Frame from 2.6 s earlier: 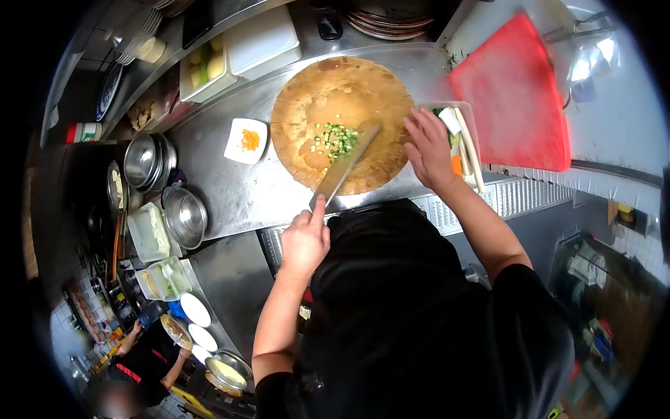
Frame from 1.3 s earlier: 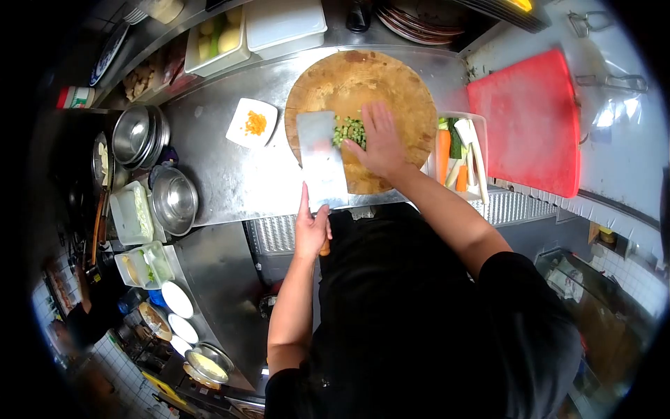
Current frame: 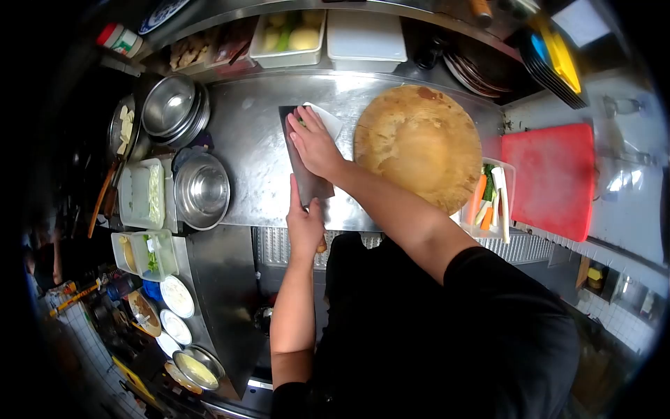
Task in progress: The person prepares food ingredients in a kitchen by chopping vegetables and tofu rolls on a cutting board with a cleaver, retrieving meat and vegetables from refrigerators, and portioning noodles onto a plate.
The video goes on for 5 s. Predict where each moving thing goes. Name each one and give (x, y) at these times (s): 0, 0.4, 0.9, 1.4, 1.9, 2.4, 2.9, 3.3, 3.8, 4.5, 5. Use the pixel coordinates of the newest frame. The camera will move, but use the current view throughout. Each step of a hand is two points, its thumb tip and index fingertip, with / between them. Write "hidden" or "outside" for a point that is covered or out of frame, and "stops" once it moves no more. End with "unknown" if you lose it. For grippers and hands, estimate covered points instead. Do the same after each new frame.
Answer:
cleaver with wooden handle: (304, 162) (279, 151) (381, 120) (413, 129) stops
white paper order slip: hidden hidden hidden (513, 179) (484, 172) (401, 110) hidden hidden hidden hidden hidden
white paper order slip: hidden hidden hidden hidden hidden hidden hidden hidden (139, 261) (120, 218) (105, 165)
left hand: (316, 204)/(294, 179) (289, 196)/(266, 170) (379, 185)/(387, 155) (484, 179)/(483, 160) (463, 164)/(469, 160) (373, 117)/(373, 109) (277, 173)/(281, 160) (260, 210)/(260, 200) (188, 271)/(185, 269) (152, 244)/(149, 245) (119, 175)/(113, 166)
right hand: (294, 136)/(293, 117) (296, 118)/(298, 103) (490, 157)/(496, 147) (523, 179)/(513, 166) (485, 167)/(475, 157) (422, 114)/(417, 108) unknown

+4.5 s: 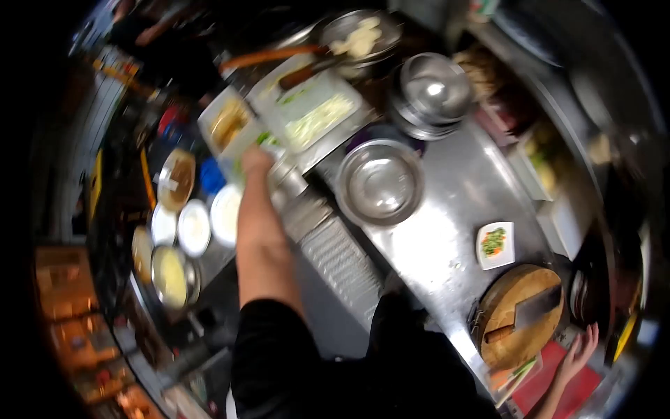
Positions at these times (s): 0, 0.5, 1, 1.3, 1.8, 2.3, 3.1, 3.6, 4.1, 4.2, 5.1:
white paper order slip: (339, 135) (454, 103) hidden hidden hidden hidden hidden hidden hidden hidden hidden
grey refrigerator door with red sticker: hidden hidden hidden hidden hidden (606, 386) (606, 386) (606, 386) (606, 386) (606, 386) outside
left hand: (264, 153)/(257, 148) (418, 115)/(418, 95) unknown
right hand: (582, 338)/(591, 326) (580, 365)/(592, 359) outside outside outside outside outside outside outside outside (576, 395)/(577, 390)

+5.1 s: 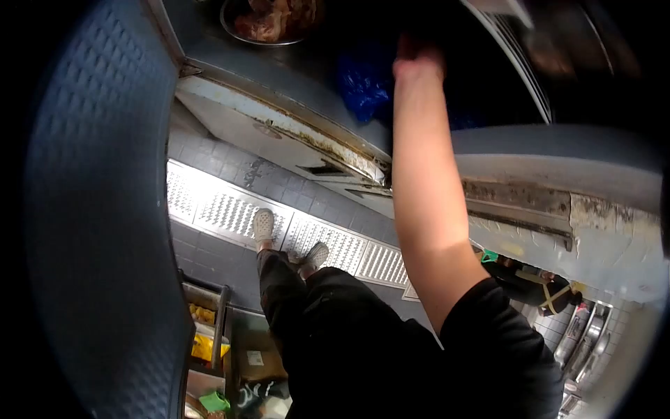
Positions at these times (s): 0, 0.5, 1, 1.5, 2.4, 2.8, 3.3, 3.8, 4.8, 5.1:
grey refrigerator door with red sticker: (99, 220) (101, 167) (102, 163) (83, 176) hidden outside outside outside hidden hidden
steel bowl of raw meat: hidden hidden hidden hidden (365, 262) (333, 246) (77, 217) hidden hidden hidden
left hand: (133, 355)/(128, 339) (119, 290)/(120, 283) (119, 276)/(120, 274) (116, 272)/(116, 268) (327, 396)/(308, 377) (285, 338)/(255, 301) (67, 286)/(75, 269) unknown
right hand: (433, 40)/(425, 35) (442, 5)/outside (456, 8)/(450, 3) (454, 19)/(448, 15) (394, 279)/(391, 282) (369, 268)/(365, 262) (82, 212)/(78, 205) unknown

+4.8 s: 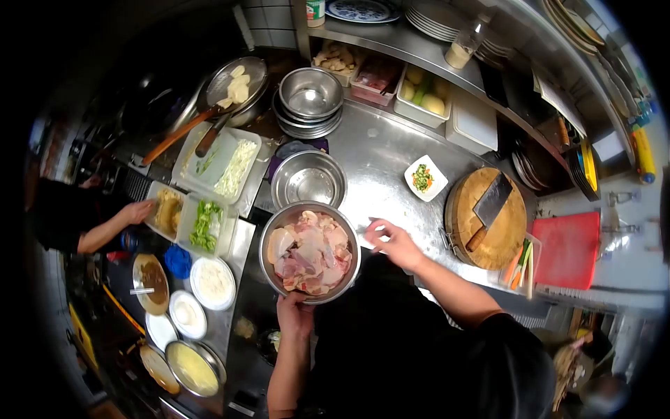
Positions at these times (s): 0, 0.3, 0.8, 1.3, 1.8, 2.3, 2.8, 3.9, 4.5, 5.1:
steel bowl of raw meat: (309, 252) (291, 236) (287, 225) (295, 212) (292, 210) (193, 318) (151, 371) (161, 368) stops
blue-rimmed plate with white mound: (187, 314) (187, 314) (187, 314) (187, 314) (187, 314) (187, 314) (187, 314) (187, 314) (194, 315) (165, 224)
left hand: (302, 297)/(296, 276) (282, 278)/(279, 256) (286, 260)/(279, 244) (293, 252)/(290, 245) (287, 250)/(283, 238) (211, 350)/(206, 340) (154, 383)/(154, 382) (207, 330)/(210, 329) (209, 330)/(206, 326) (166, 251)/(166, 245)
right hand: (367, 237)/(367, 232) (402, 140)/(405, 138) (363, 80)/(360, 70) (380, 63)/(384, 61) (317, 160)/(294, 139) (325, 154)/(320, 137) (270, 175)/(263, 158) (273, 211)/(262, 197) (299, 218)/(290, 202) (335, 235)/(330, 218)

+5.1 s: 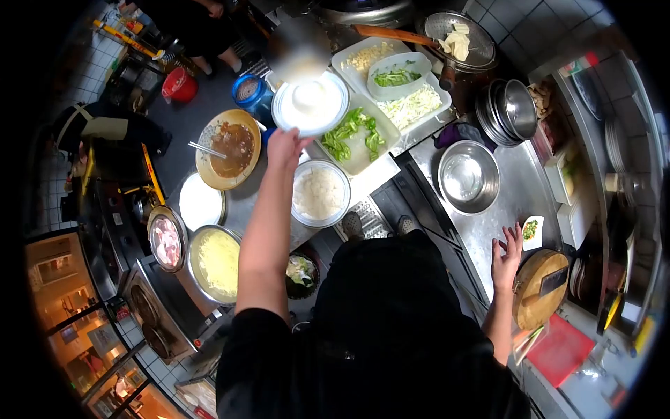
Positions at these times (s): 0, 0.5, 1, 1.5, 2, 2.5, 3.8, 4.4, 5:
pile of diced cucumber: (530, 229) (530, 229) (530, 229) (530, 229) (527, 229) (408, 257) (272, 236) (272, 236) hidden
small square white dish: (532, 233) (532, 233) (532, 233) (532, 233) (530, 232) (414, 257) (271, 233) (271, 233) hidden
clear tub of carrots, cucumber and leeks: (528, 341) (528, 341) (528, 341) (528, 341) (528, 341) (528, 341) (528, 341) (540, 333) (553, 322)
left hand: (297, 130)/(298, 123) (296, 114)/(295, 122) (310, 229)/(304, 225) (304, 221)/(302, 217) (353, 284)/(351, 277) (326, 302)/(324, 297) (359, 272)/(360, 265) (468, 303)/(467, 298) (501, 307)/(501, 301)
right hand: (498, 242)/(505, 228) (477, 240)/(482, 226) (445, 235)/(448, 219) (506, 254)/(503, 251) (522, 244)/(521, 240) (432, 261)/(426, 254) (466, 304)/(473, 299) (533, 348)/(529, 343) (527, 331)/(528, 331)

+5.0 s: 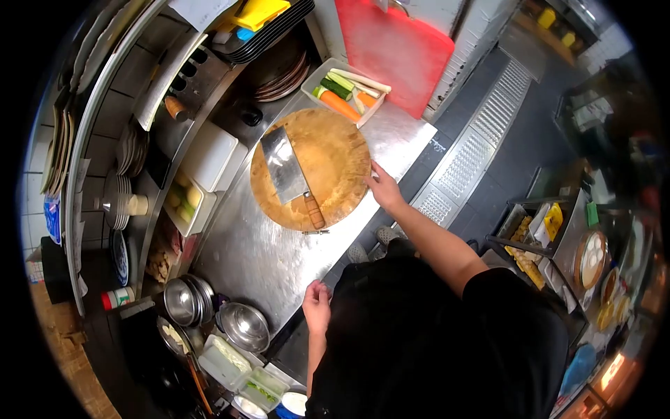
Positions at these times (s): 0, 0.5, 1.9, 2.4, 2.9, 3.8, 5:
grey refrigerator door with red sticker: hidden hidden hidden outside outside (577, 10) (575, 24)
left hand: (323, 287)/(321, 281) (298, 278)/(295, 269) (417, 252)/(417, 240) (519, 225)/(517, 218) (505, 123)/(500, 118) (529, 66)/(523, 65) outside
right hand: (364, 177)/(370, 160) (375, 220)/(382, 210) (479, 263)/(488, 253) (540, 244)/(546, 239) (566, 39)/(566, 38) (580, 30)/(574, 25) (598, 74)/(597, 69)

